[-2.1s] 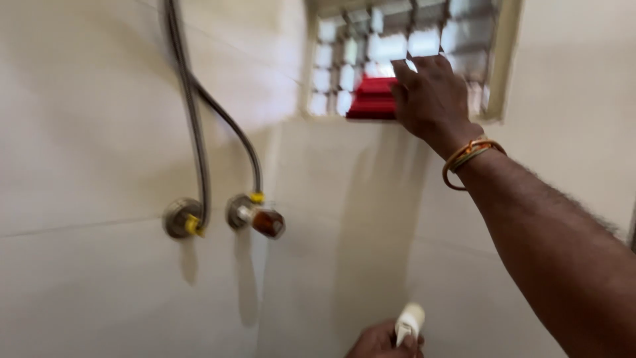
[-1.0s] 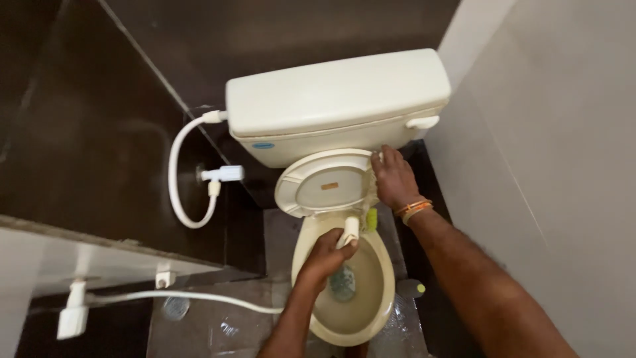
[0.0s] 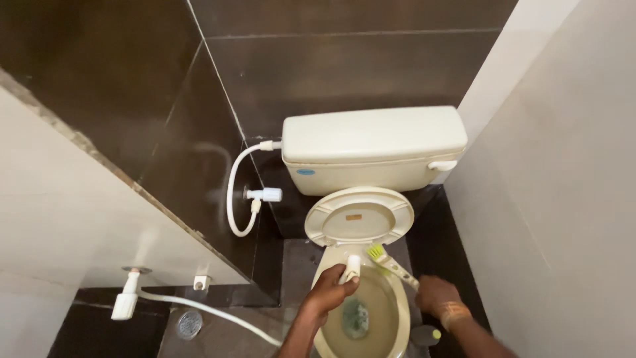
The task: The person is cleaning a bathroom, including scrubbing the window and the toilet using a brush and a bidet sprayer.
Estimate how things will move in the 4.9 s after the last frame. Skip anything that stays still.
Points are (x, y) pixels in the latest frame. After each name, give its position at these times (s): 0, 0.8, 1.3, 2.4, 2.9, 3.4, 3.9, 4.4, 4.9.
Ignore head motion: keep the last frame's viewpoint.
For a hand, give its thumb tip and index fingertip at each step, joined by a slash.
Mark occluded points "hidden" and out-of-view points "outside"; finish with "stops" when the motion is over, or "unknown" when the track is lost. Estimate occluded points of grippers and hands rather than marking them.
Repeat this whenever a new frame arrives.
white bidet sprayer: (352, 268) (337, 265) (362, 249) (352, 247) (344, 247) (349, 250) (388, 239) (370, 247) (340, 273)
toilet brush with green bristles: (399, 271) (350, 231) (365, 189) (347, 200) (395, 181) (367, 192) (433, 167) (345, 217) (352, 212)
left hand: (358, 280)/(356, 275) (343, 277)/(344, 274) (371, 262)/(368, 256) (364, 259)/(360, 245) (356, 256)/(354, 247) (358, 261)/(356, 251) (400, 251)/(395, 241) (379, 260)/(377, 250) (350, 282)/(345, 269)
right hand: (421, 292)/(424, 292) (422, 271)/(401, 240) (439, 179)/(410, 169) (388, 195)/(372, 187) (474, 178)/(442, 167) (433, 202)/(404, 181) (535, 154)/(494, 147) (408, 228)/(382, 217) (429, 212)/(392, 201)

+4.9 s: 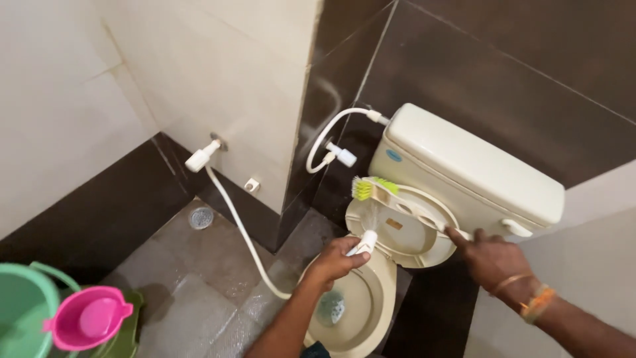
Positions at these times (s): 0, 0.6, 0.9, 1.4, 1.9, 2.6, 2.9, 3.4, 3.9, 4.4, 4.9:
white bidet sprayer: (365, 244) (371, 242) (372, 238) (378, 241) (377, 238) (379, 245) (363, 254) (352, 262) (362, 261) (342, 259) (356, 261)
toilet brush with green bristles: (409, 208) (420, 242) (416, 245) (420, 239) (415, 233) (400, 226) (385, 227) (360, 226) (365, 226) (366, 223) (371, 221)
left hand: (369, 254)/(369, 245) (374, 254)/(372, 243) (377, 250)/(374, 239) (382, 251)/(381, 245) (379, 250)/(380, 243) (385, 256)/(384, 248) (368, 266)/(364, 257) (355, 270)/(349, 259) (363, 271)/(359, 260) (351, 269)/(348, 262) (357, 273)/(355, 265)
right hand: (472, 252)/(447, 223) (484, 301)/(458, 270) (482, 309)/(457, 278) (477, 299)/(455, 270) (475, 297)/(455, 267) (466, 266)/(442, 239) (420, 237)/(404, 225) (382, 224)/(380, 219) (388, 223)/(382, 217) (394, 221)/(388, 218) (399, 224)/(388, 216)

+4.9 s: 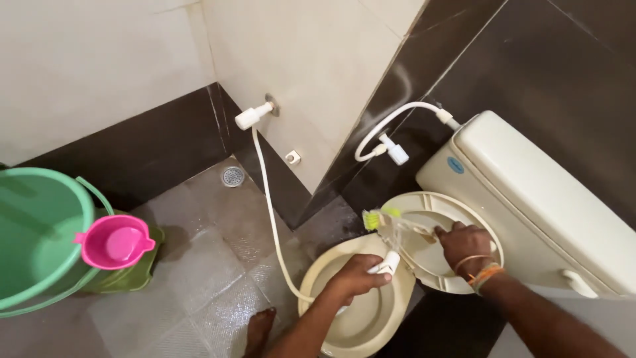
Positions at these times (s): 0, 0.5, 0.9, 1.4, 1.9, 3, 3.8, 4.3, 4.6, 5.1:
white bidet sprayer: (388, 265) (387, 271) (382, 283) (388, 289) (406, 290) (475, 296) (482, 310) (482, 312) (476, 313) (470, 319)
toilet brush with green bristles: (412, 228) (417, 245) (407, 253) (409, 262) (429, 272) (494, 291) (572, 311) (571, 277) (527, 270) (565, 277)
left hand: (387, 277)/(385, 268) (387, 283)/(384, 273) (384, 296)/(382, 284) (389, 303)/(385, 291) (406, 303)/(403, 290) (475, 315)/(477, 297) (485, 331)/(482, 317) (485, 334)/(483, 321) (478, 336)/(476, 320) (471, 343)/(468, 329)
right hand: (443, 240)/(432, 228) (447, 261)/(436, 247) (433, 273)/(427, 256) (436, 282)/(430, 268) (464, 299)/(456, 283) (540, 333)/(527, 304) outside/(628, 322) outside/(635, 290) (575, 260)/(582, 264) (629, 274)/outside

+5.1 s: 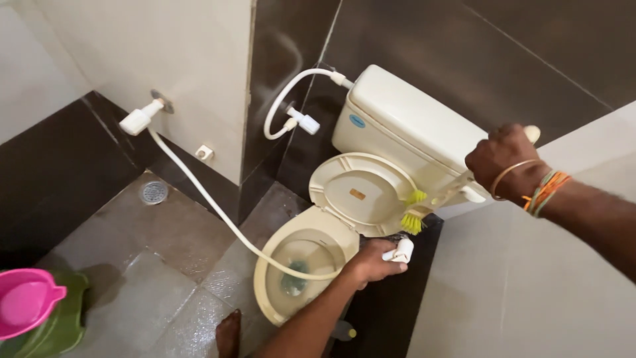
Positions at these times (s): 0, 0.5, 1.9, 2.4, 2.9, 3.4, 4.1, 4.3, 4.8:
white bidet sprayer: (400, 252) (403, 252) (387, 268) (381, 266) (358, 262) (333, 276) (305, 261) (292, 268) (292, 272)
toilet brush with green bristles: (452, 189) (461, 167) (420, 233) (413, 242) (378, 251) (377, 291) (343, 274) (337, 278) (308, 272)
left hand: (405, 271)/(402, 260) (410, 270)/(407, 257) (389, 284)/(385, 275) (384, 283)/(378, 273) (361, 275)/(355, 264) (336, 289)/(332, 280) (308, 272)/(305, 268) (296, 279)/(293, 275) (295, 279)/(291, 282)
right hand: (491, 171)/(496, 172) (512, 156)/(512, 157) (460, 240)/(454, 235) (447, 251)/(443, 249) (405, 270)/(405, 272) (388, 323)/(385, 328) (346, 305)/(342, 311) (338, 310)/(334, 312) (308, 282)/(300, 286)

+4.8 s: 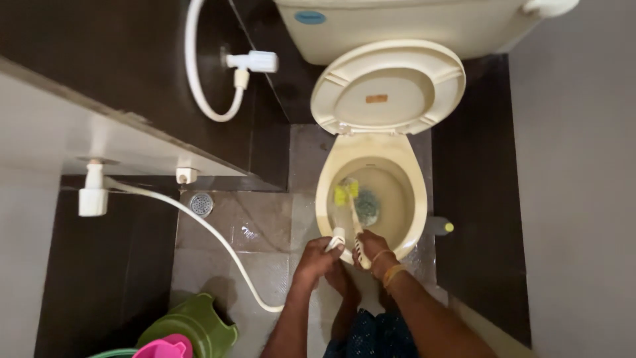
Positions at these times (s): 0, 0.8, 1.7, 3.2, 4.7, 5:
white bidet sprayer: (336, 241) (336, 234) (334, 226) (338, 222) (341, 219) (366, 245)
toilet brush with green bristles: (356, 222) (363, 251) (352, 225) (345, 221) (348, 226) (379, 241)
left hand: (343, 248)/(341, 249) (339, 231)/(337, 245) (338, 225)/(339, 233) (341, 223)/(336, 236) (345, 220)/(341, 233) (368, 245)/(364, 257)
right hand: (361, 232)/(356, 240) (368, 274)/(371, 270) (356, 237)/(354, 238) (344, 220)/(343, 226) (355, 232)/(354, 238) (402, 254)/(395, 248)

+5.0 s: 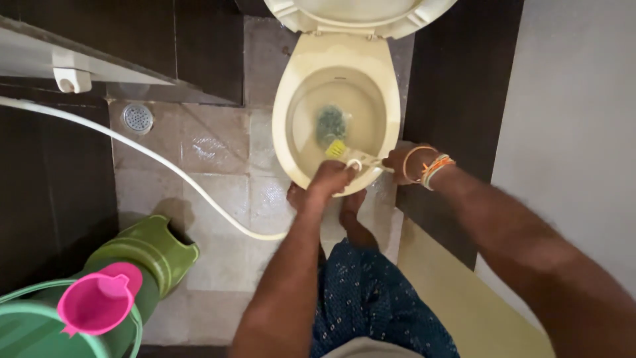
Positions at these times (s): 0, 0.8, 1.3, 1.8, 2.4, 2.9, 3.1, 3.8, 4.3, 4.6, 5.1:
white bidet sprayer: (354, 166) (366, 146) (363, 137) (360, 132) (356, 130) (373, 127) (357, 117) (312, 112) (310, 115) (326, 117) (304, 135)
toilet brush with green bristles: (370, 161) (375, 133) (379, 151) (381, 150) (385, 127) (399, 111) (391, 96) (347, 69) (332, 75) (338, 75) (337, 140)
left hand: (356, 165)/(350, 180) (369, 145)/(366, 161) (367, 137)/(364, 153) (364, 138)/(363, 143) (361, 137)/(360, 138) (380, 136)/(378, 136) (364, 126)/(361, 123) (318, 120)/(317, 120) (317, 122)/(317, 121) (333, 125)/(332, 124) (310, 142)/(307, 145)
right hand: (395, 177)/(387, 169) (395, 153)/(399, 148) (390, 158)/(384, 154) (401, 153)/(393, 151) (418, 142)/(406, 130) (442, 136)/(427, 115) (440, 119)/(420, 101) (386, 64)/(379, 56) (378, 62)/(364, 57) (385, 70)/(374, 64) (352, 148)/(354, 148)

